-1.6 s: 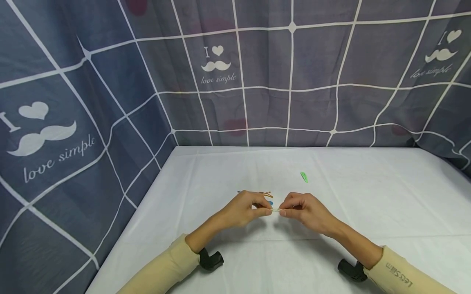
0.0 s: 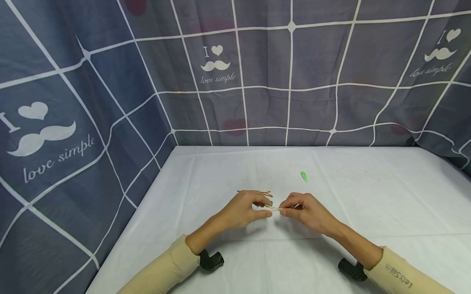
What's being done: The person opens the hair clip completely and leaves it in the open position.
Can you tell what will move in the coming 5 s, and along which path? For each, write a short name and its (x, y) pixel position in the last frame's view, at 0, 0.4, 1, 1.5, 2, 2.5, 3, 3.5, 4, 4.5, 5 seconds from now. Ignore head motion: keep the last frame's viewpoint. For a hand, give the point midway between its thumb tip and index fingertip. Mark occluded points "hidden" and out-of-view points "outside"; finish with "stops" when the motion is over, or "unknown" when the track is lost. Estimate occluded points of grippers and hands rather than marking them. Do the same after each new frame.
cream hair clip: (276, 209) (275, 208) (277, 203) (281, 194) (284, 193) stops
left hand: (271, 213) (271, 213) (274, 207) (278, 197) stops
right hand: (279, 215) (279, 212) (282, 208) (287, 197) (290, 194) stops

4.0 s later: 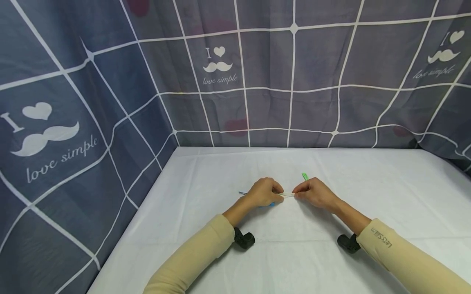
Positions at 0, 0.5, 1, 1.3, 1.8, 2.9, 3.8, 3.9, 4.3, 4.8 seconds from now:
left hand: (282, 197) (282, 197) (282, 197) (282, 197) (284, 196) (292, 180) (299, 177) (299, 178) (299, 179) (299, 183)
right hand: (294, 197) (294, 197) (294, 198) (294, 197) (295, 195) (309, 177) (308, 183) stops

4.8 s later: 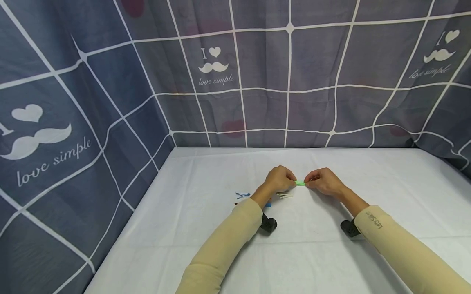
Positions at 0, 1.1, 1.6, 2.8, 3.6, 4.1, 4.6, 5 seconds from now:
green hair clip: (300, 184) (300, 184) (301, 185) (290, 196) (289, 203) stops
left hand: (296, 184) (295, 186) (296, 186) (286, 200) (285, 208) stops
right hand: (306, 186) (306, 188) (307, 188) (293, 199) (295, 208) stops

